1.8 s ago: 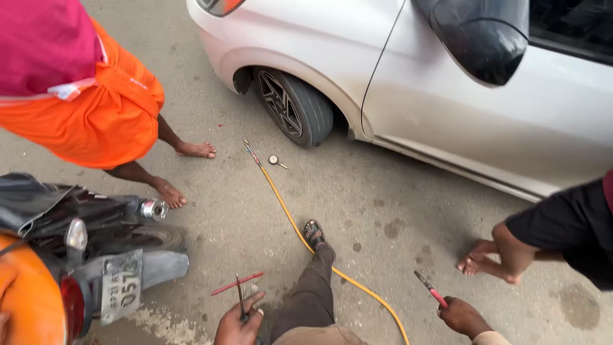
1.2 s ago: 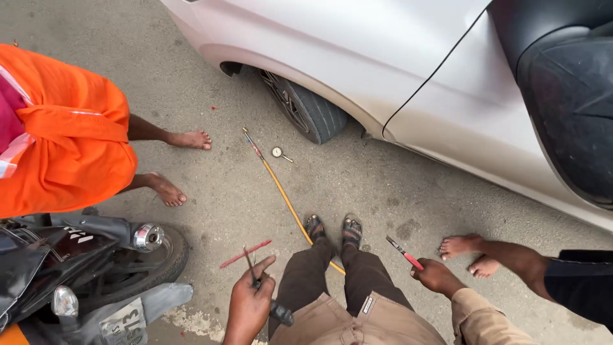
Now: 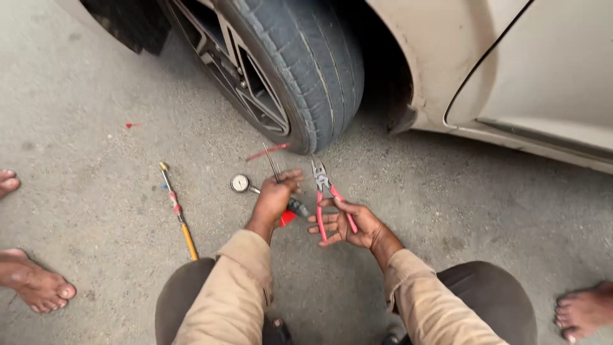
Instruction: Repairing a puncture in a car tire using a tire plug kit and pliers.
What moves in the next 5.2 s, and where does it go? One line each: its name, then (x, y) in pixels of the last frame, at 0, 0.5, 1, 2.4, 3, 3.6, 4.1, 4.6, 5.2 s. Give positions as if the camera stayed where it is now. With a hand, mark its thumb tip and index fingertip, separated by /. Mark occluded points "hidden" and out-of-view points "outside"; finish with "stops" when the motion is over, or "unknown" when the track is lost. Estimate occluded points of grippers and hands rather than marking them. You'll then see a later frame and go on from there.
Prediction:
red-handled pliers: (327, 194) (326, 191) (326, 192) (328, 188) (331, 183) (332, 180) (340, 186) (344, 183) (344, 178)
black T-handle plug insertion tool: (284, 189) (297, 199) (300, 195) (286, 228) (286, 236) (286, 235) (291, 232) stops
red T-handle reamer: (286, 217) (301, 225) (305, 219) hidden (259, 221) (284, 226) stops
red tire plug strip: (266, 151) (278, 155) (277, 155) (295, 198) (285, 214) (272, 211) (277, 214) (284, 219) (284, 219)
left hand: (296, 184)/(301, 172) (304, 181)/(309, 168) (302, 181)/(308, 170) (292, 223)/(288, 220) (295, 228)/(276, 221) (294, 226)/(275, 231) (326, 167)/(327, 170) (334, 166)/(335, 163) (353, 158)/(350, 166)
right hand: (337, 195)/(318, 203) (336, 194)/(317, 201) (337, 197)/(320, 204) (334, 216)/(336, 203) (333, 210)/(328, 196) (333, 205)/(328, 195) (347, 208)/(333, 202) (355, 204)/(339, 200) (338, 207)/(345, 200)

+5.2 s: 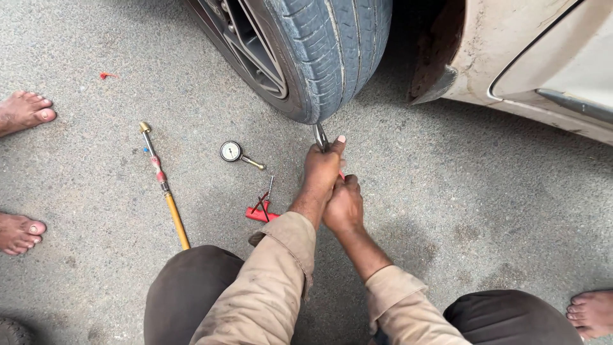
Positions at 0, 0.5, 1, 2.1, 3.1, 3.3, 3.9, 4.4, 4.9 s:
left hand: (342, 139)/(338, 148) (332, 131)/(334, 144) (334, 135)/(331, 142) (334, 133)/(328, 148) (333, 137)/(325, 143) (335, 137)/(327, 144) (326, 131)/(328, 148) (332, 134)/(334, 141) (338, 134)/(336, 142)
right hand: (322, 193)/(331, 186) (323, 207)/(346, 176) (325, 189)/(314, 190) (333, 192)/(320, 195) (347, 192)/(325, 190) (345, 194)/(328, 192) (325, 196)/(344, 177) (329, 199)/(346, 175) (330, 203)/(331, 201)

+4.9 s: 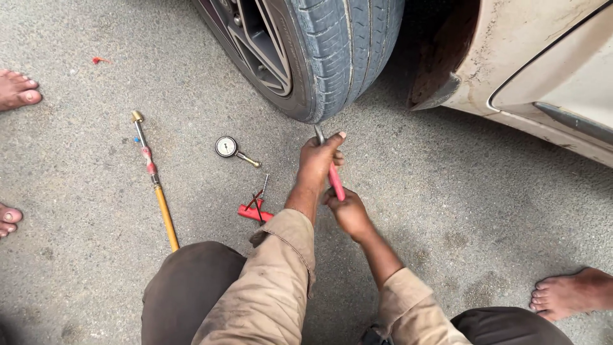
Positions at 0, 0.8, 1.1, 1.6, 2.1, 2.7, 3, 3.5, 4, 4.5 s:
left hand: (340, 137)/(336, 145) (346, 136)/(341, 144) (346, 139)/(343, 146) (349, 133)/(343, 146) (348, 134)/(349, 140) (350, 141)/(350, 145) (348, 140)/(344, 146) (351, 140)/(348, 151) (343, 138)/(343, 147) (342, 137)/(338, 143)
right hand: (323, 205)/(324, 203) (328, 204)/(326, 197) (330, 200)/(349, 181) (333, 200)/(331, 188) (336, 191)/(326, 193) (349, 188)/(336, 188) (326, 205)/(328, 196) (349, 190)/(341, 200) (333, 203)/(350, 192) (332, 200)/(335, 200)

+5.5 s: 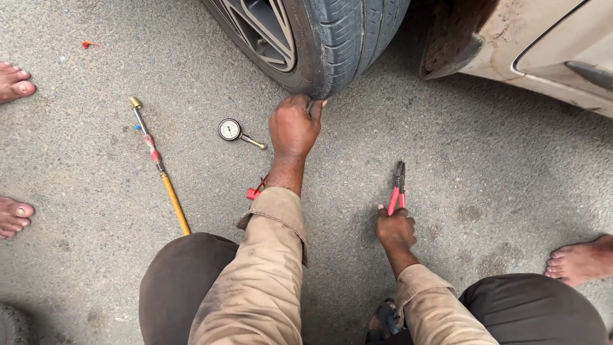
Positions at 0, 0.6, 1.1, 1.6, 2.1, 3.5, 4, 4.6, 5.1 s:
red-handled pliers: (398, 192) (375, 190) stops
black T-handle plug insertion tool: hidden (273, 214) (334, 168) (342, 147) (334, 142) (322, 110) (310, 119) (292, 120) (292, 124)
red tire plug strip: (261, 185) (289, 161) (314, 139) (317, 105) (313, 98) (306, 70) (298, 83) (276, 87) (287, 85)
left hand: (322, 103)/(307, 105) (313, 101)/(287, 97) (288, 108)/(279, 101) (263, 31)/(254, 23) (299, 32)/(259, 7) (316, 26)/outside (319, 35)/outside (305, 29)/outside (302, 25)/outside
right hand: (378, 206)/(400, 212) (284, 228)/(271, 218) (320, 171)/(331, 160) (334, 138)/(332, 132) (332, 133)/(331, 128) (321, 121)/(317, 115) (326, 126)/(317, 123) (301, 119)/(294, 116) (304, 120)/(297, 115)

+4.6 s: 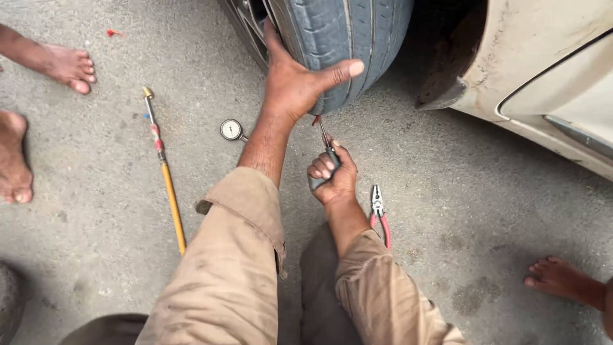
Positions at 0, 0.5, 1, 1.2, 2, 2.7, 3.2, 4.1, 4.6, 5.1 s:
black T-handle plug insertion tool: (329, 155) (328, 158) (326, 157) (330, 155) (334, 153) (337, 151) (339, 148) (341, 146) (341, 142) (344, 139)
red tire plug strip: (317, 120) (327, 119) (321, 120) (326, 120) (329, 118) (330, 119) (333, 118) (334, 120) (335, 116) (337, 115)
left hand: (355, 70)/(268, 13) (354, 68)/(276, 14) (349, 73)/(275, 21) (355, 73)/(282, 20) (362, 71)/(287, 10) (365, 70)/(293, 16) (368, 70)/(300, 19) (369, 78)/(311, 31) (371, 74)/(315, 35) (370, 74)/(338, 49)
right hand: (332, 143)/(326, 139) (335, 144)/(329, 139) (334, 141)/(326, 136) (339, 142)/(331, 138) (342, 138)/(335, 135) (345, 136)/(338, 132) (347, 132)/(337, 136) (348, 129)/(338, 133) (349, 125)/(339, 128) (351, 122)/(342, 127)

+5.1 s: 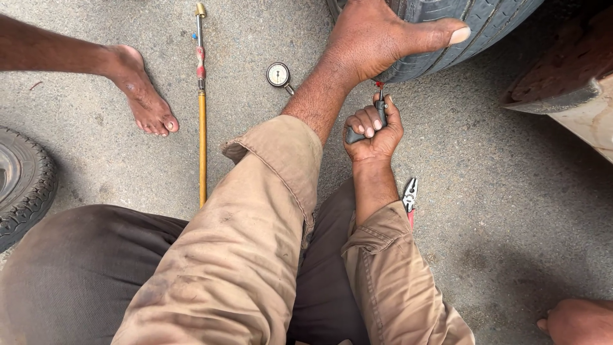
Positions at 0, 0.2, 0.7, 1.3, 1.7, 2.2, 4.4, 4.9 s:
red tire plug strip: (379, 85) (383, 86) (386, 87) (376, 81) (378, 73) (383, 79) (382, 86) (382, 86)
left hand: (456, 43)/(417, 6) (461, 44)/(421, 29) (463, 45)/(423, 32) (458, 35)/(424, 21) (463, 22)/(429, 5) (478, 32)/(443, 11) unknown
right hand: (391, 97)/(381, 99) (394, 97)/(384, 99) (399, 98)/(387, 100) (340, 134)/(367, 107) (388, 122)/(412, 109) (375, 108)/(368, 108) (367, 112)/(372, 110) (367, 112)/(372, 110)

